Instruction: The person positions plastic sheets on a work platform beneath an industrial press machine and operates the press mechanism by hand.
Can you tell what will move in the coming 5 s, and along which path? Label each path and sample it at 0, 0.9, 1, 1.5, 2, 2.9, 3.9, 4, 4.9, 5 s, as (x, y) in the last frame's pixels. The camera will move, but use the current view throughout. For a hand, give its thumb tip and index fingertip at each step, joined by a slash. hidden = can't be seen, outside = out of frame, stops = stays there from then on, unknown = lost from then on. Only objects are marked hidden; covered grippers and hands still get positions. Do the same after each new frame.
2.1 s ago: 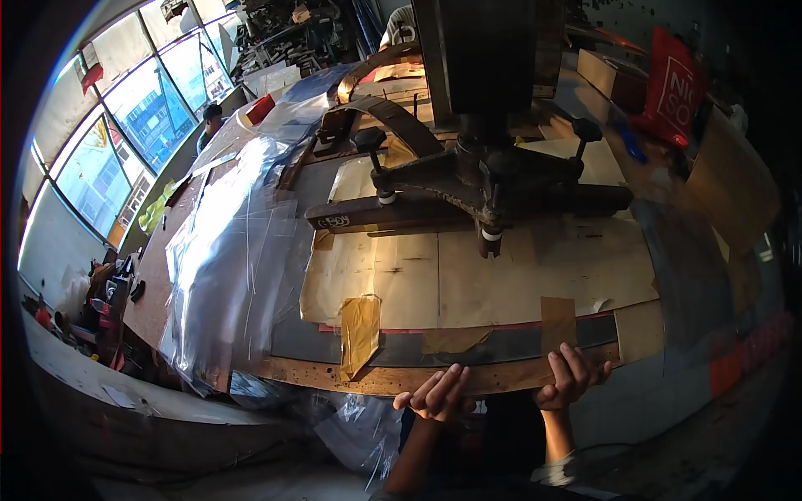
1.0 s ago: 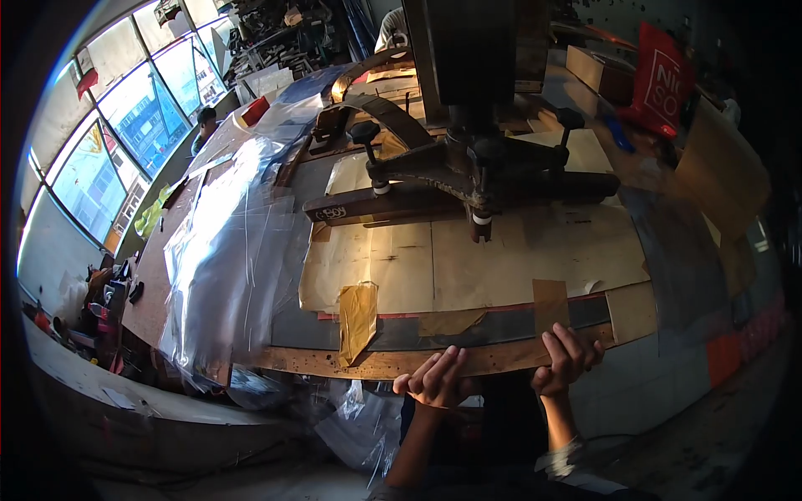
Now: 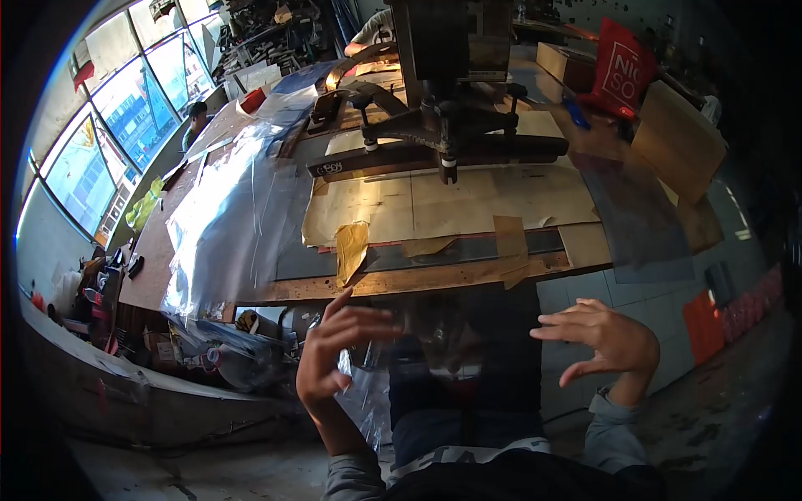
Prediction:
clear plastic sheet: (461, 344) (445, 244) (445, 245) (444, 245) (448, 261) (450, 241) stops
left hand: (351, 388)/(395, 330) (399, 230)/(398, 203) (400, 231)/(401, 207) (401, 230)/(406, 210) (402, 241)/(409, 220) (407, 219)/(382, 191) (403, 206)/(386, 180) (403, 206)/(386, 180) (403, 213)/(382, 188) (404, 213)/(382, 187)
right hand: (559, 379)/(539, 332) (510, 212)/(487, 189) (508, 212)/(483, 187) (503, 213)/(479, 192) (514, 215)/(503, 210) (495, 207)/(501, 187) unknown

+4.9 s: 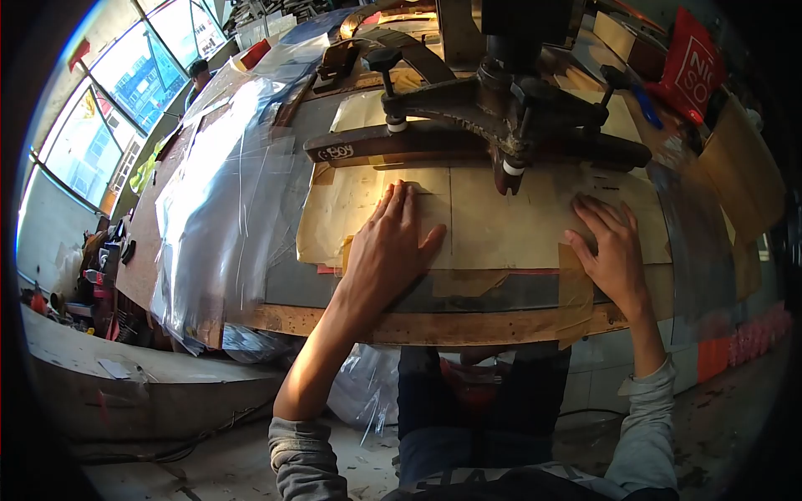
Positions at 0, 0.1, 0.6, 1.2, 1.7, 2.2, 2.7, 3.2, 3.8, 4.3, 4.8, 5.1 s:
left hand: (437, 228)/(409, 186) (438, 227)/(409, 185) (433, 227)/(426, 184) (431, 222)/(425, 179) (429, 219)/(426, 176) (432, 214)/(423, 176) stops
right hand: (571, 232)/(578, 205) (572, 231)/(579, 204) (571, 229)/(576, 195) (568, 224)/(576, 184) (575, 215)/(579, 196) (576, 211)/(578, 193) (574, 213)/(578, 192) (574, 213)/(577, 192) (575, 213)/(578, 193) (575, 214)/(577, 193) stops

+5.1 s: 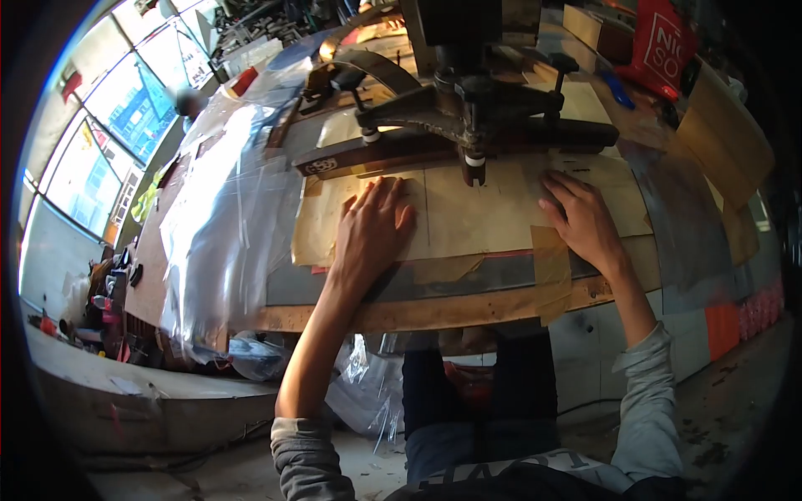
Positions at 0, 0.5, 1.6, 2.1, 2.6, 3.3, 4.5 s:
clear plastic sheet: (471, 248) (479, 259) (479, 259) (479, 259) (477, 288) (496, 423) (592, 179)
left hand: (409, 209)/(397, 181) (447, 304)/(432, 277) (442, 309)/(438, 283) (442, 308)/(437, 283) (438, 340)/(429, 317) (440, 483)/(435, 448) (452, 129)/(456, 127)
right hand: (545, 202)/(546, 180) (552, 287)/(553, 265) (557, 298)/(552, 270) (557, 296)/(551, 269) (512, 340)/(524, 307) (588, 436)/(584, 424) (702, 144)/(696, 130)

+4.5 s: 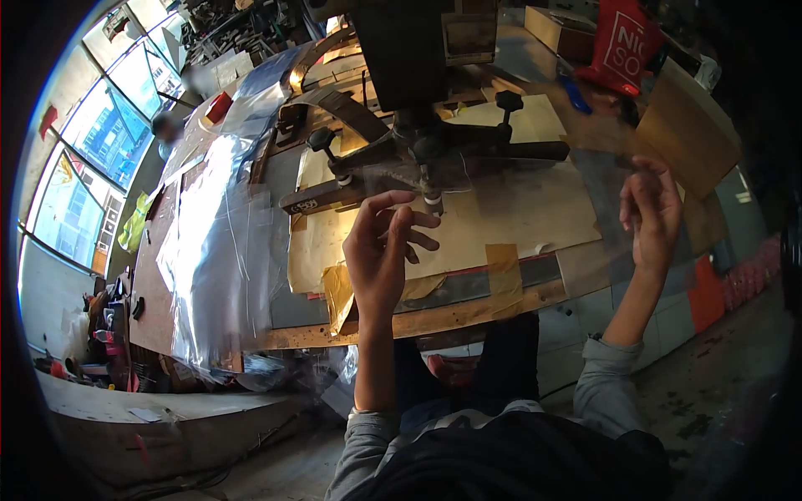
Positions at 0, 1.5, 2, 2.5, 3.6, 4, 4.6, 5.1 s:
clear plastic sheet: (520, 225) (441, 247) (439, 259) (464, 283) (439, 279) (437, 280) (432, 277) (445, 270)
left hand: (404, 203)/(409, 194) (312, 240)/(312, 225) (315, 259)/(308, 240) (413, 314)/(411, 314) (473, 330)/(471, 316) (473, 328)/(475, 317) (365, 267)/(346, 251) (431, 295)/(413, 262)
right hand: (634, 176)/(632, 161) (591, 197)/(584, 168) (577, 215)/(570, 191) (554, 264)/(570, 234) (485, 315)/(494, 312) (492, 310)/(504, 308) (470, 325)/(490, 286) (467, 274)/(479, 229)

